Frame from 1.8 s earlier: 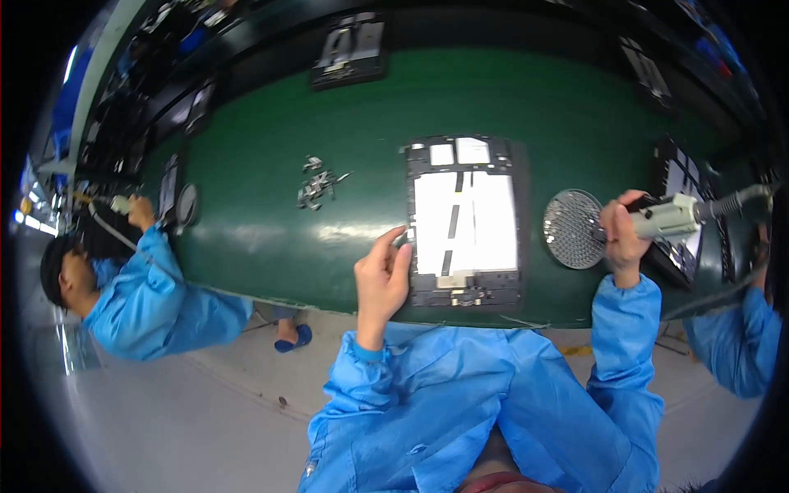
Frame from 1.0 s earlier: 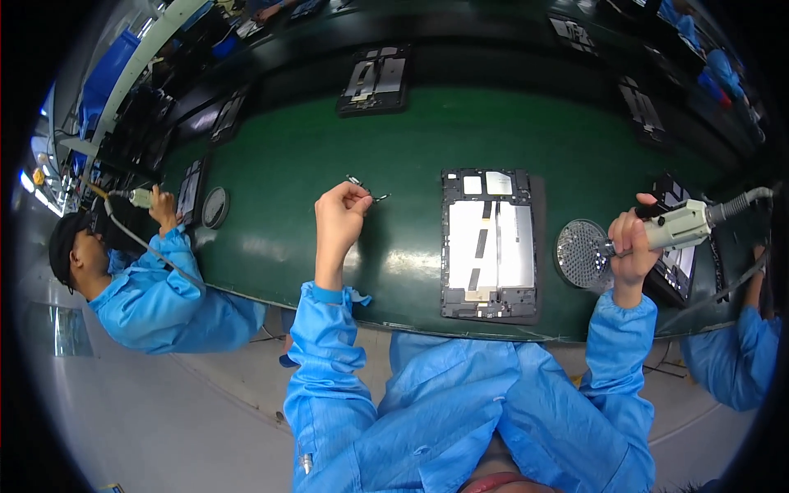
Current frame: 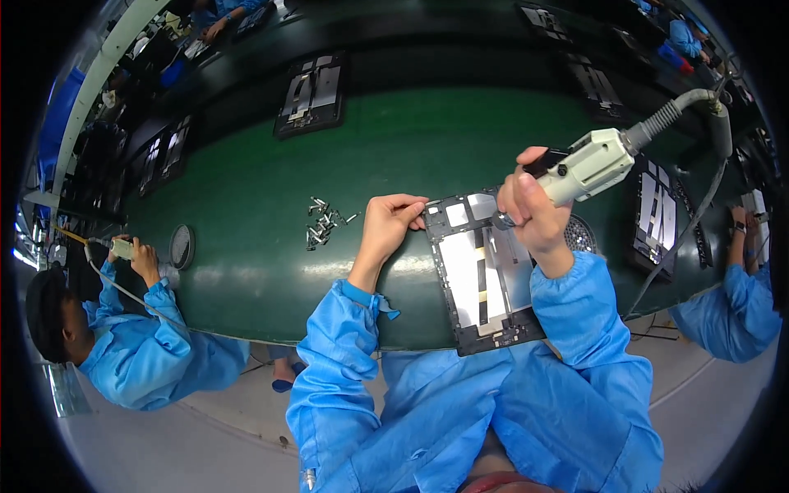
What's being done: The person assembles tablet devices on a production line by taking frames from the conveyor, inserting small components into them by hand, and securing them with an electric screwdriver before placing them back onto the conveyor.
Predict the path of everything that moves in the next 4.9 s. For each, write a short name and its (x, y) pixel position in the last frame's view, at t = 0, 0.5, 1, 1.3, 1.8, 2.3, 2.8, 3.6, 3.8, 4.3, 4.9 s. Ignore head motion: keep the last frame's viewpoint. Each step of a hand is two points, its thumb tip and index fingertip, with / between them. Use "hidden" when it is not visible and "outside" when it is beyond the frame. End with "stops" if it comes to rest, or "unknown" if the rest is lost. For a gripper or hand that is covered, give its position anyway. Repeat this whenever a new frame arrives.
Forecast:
white electric screwdriver: (582, 170) (479, 153) (477, 156) (473, 160) (469, 166) (523, 132) (603, 103) (745, 175) (745, 180) (657, 196) (633, 203)
black tablet frame with silver battery: (483, 271) (477, 271) (476, 271) (479, 271) (479, 274) (474, 275) (480, 229) (426, 69) stops
black tablet frame with silver battery: (595, 86) (595, 86) (595, 86) (595, 86) (595, 86) (595, 86) (595, 86) (532, 79) (531, 82) (464, 143) (465, 249)
left hand: (423, 205)/(426, 203) (425, 210)/(425, 210) (425, 209)/(425, 208) (425, 209)/(425, 209) (426, 209)/(426, 209) (406, 219)/(398, 224) (458, 276)/(430, 240) (540, 100)/(507, 100) (542, 103)/(524, 99) (452, 170)/(434, 145) (431, 308)/(399, 273)
right hand: (521, 177)/(522, 154) (422, 167)/(428, 155) (420, 168)/(426, 157) (416, 174)/(423, 164) (414, 178)/(423, 176) (467, 139)/(468, 123) (547, 85)/(540, 72) (721, 151)/(715, 134) (722, 155)/(716, 136) (618, 188)/(621, 178) (594, 197)/(599, 189)

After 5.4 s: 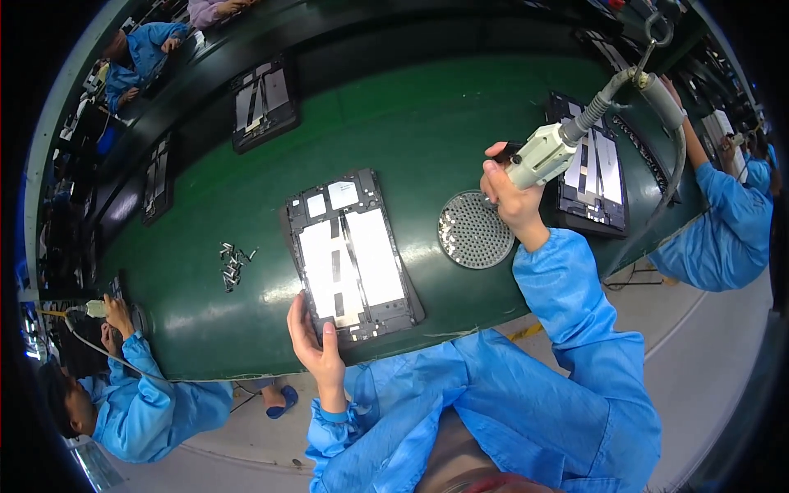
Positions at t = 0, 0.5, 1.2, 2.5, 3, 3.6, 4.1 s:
white electric screwdriver: (541, 157) (541, 157) (538, 163) (505, 154) (453, 141) (371, 128) (289, 164)
black tablet frame with silver battery: (350, 259) (350, 257) (348, 260) (338, 267) (338, 267) (338, 264) (345, 282)
small black and silver component: hidden hidden hidden hidden (300, 198) (299, 197) (302, 226)
left hand: (327, 322)/(299, 297) (327, 321)/(301, 296) (326, 321)/(303, 297) (249, 248)/(249, 242) (288, 201)/(288, 200) (290, 203)/(291, 197) (295, 232)/(294, 228)
right hand: (485, 164)/(491, 152) (488, 163)/(494, 151) (484, 172)/(487, 160) (442, 168)/(433, 145) (390, 166)/(380, 145) (315, 163)/(308, 145) (252, 203)/(250, 190)

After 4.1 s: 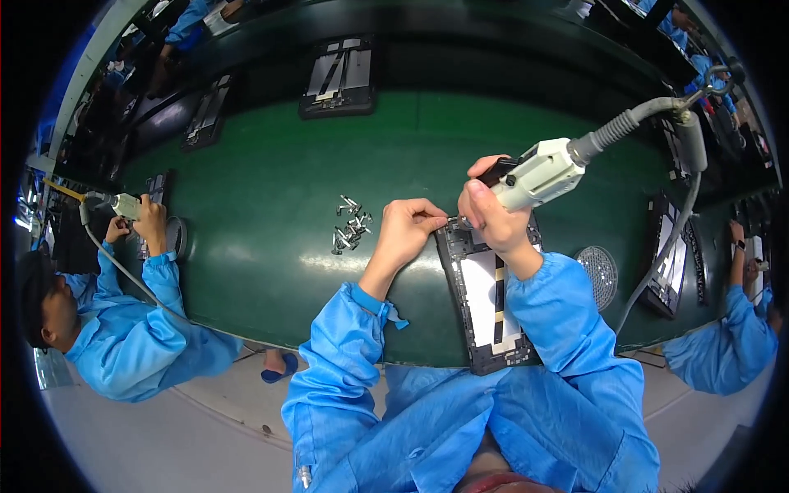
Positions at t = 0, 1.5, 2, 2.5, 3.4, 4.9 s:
white electric screwdriver: (538, 176) (505, 186) (556, 161) (636, 149) (768, 318) (671, 235)
black tablet frame with silver battery: (491, 290) (494, 290) (491, 291) (478, 220) (416, 80) (416, 80)
black tablet frame with silver battery: (667, 254) (667, 254) (667, 254) (667, 254) (661, 252) (546, 277)
left hand: (442, 221)/(442, 217) (443, 222)/(443, 219) (439, 276)/(420, 283) (444, 253)/(428, 229) (651, 263)/(630, 249) (489, 292)/(465, 259)
right hand: (471, 185)/(473, 172) (442, 196)/(452, 186) (506, 153)/(508, 140) (593, 118)/(595, 113) (758, 304)/(759, 284) (646, 225)/(648, 220)

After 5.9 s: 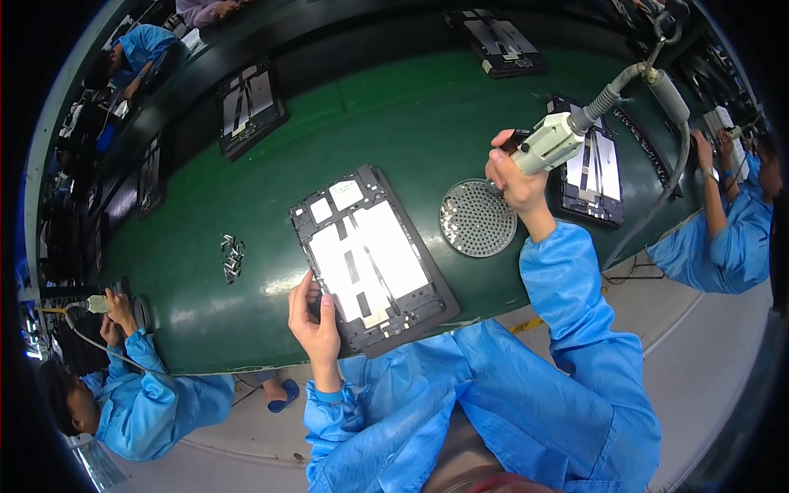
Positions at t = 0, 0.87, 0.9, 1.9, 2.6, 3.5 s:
white electric screwdriver: (547, 144) (547, 143) (546, 141) (492, 111) (333, 120) hidden
small black and silver component: hidden hidden hidden (289, 218) (313, 199) (320, 206)
left hand: (328, 295)/(312, 276) (325, 292)/(310, 273) (320, 291)/(307, 274) (274, 215)/(278, 208) (303, 201)/(304, 200) (314, 206)/(315, 205)
right hand: (493, 152)/(496, 141) (500, 147)/(499, 132) (499, 147)/(498, 130) (420, 127)/(409, 101) (277, 160)/(279, 140) unknown

